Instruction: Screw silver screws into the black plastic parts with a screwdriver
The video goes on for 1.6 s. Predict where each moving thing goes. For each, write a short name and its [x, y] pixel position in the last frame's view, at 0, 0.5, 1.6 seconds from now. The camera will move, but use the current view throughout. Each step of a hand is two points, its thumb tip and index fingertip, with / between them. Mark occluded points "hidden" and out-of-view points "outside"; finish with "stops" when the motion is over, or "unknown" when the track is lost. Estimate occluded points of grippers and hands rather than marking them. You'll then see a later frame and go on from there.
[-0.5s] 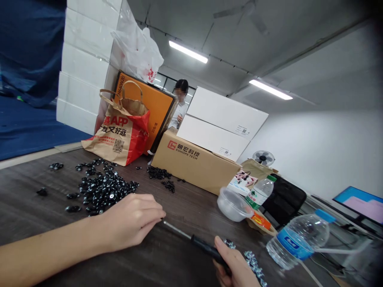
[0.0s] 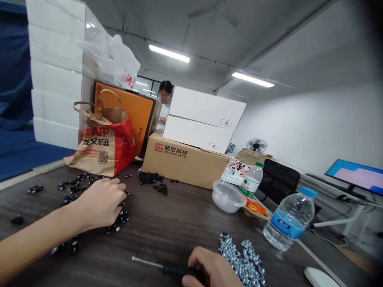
black-handled screwdriver: [169, 269] [162, 273] hidden
left hand: [119, 203]/[115, 208] [184, 186]/[183, 180] outside/[160, 276]
right hand: [184, 278]/[192, 277] [223, 231]/[226, 240] [223, 232]/[220, 235]

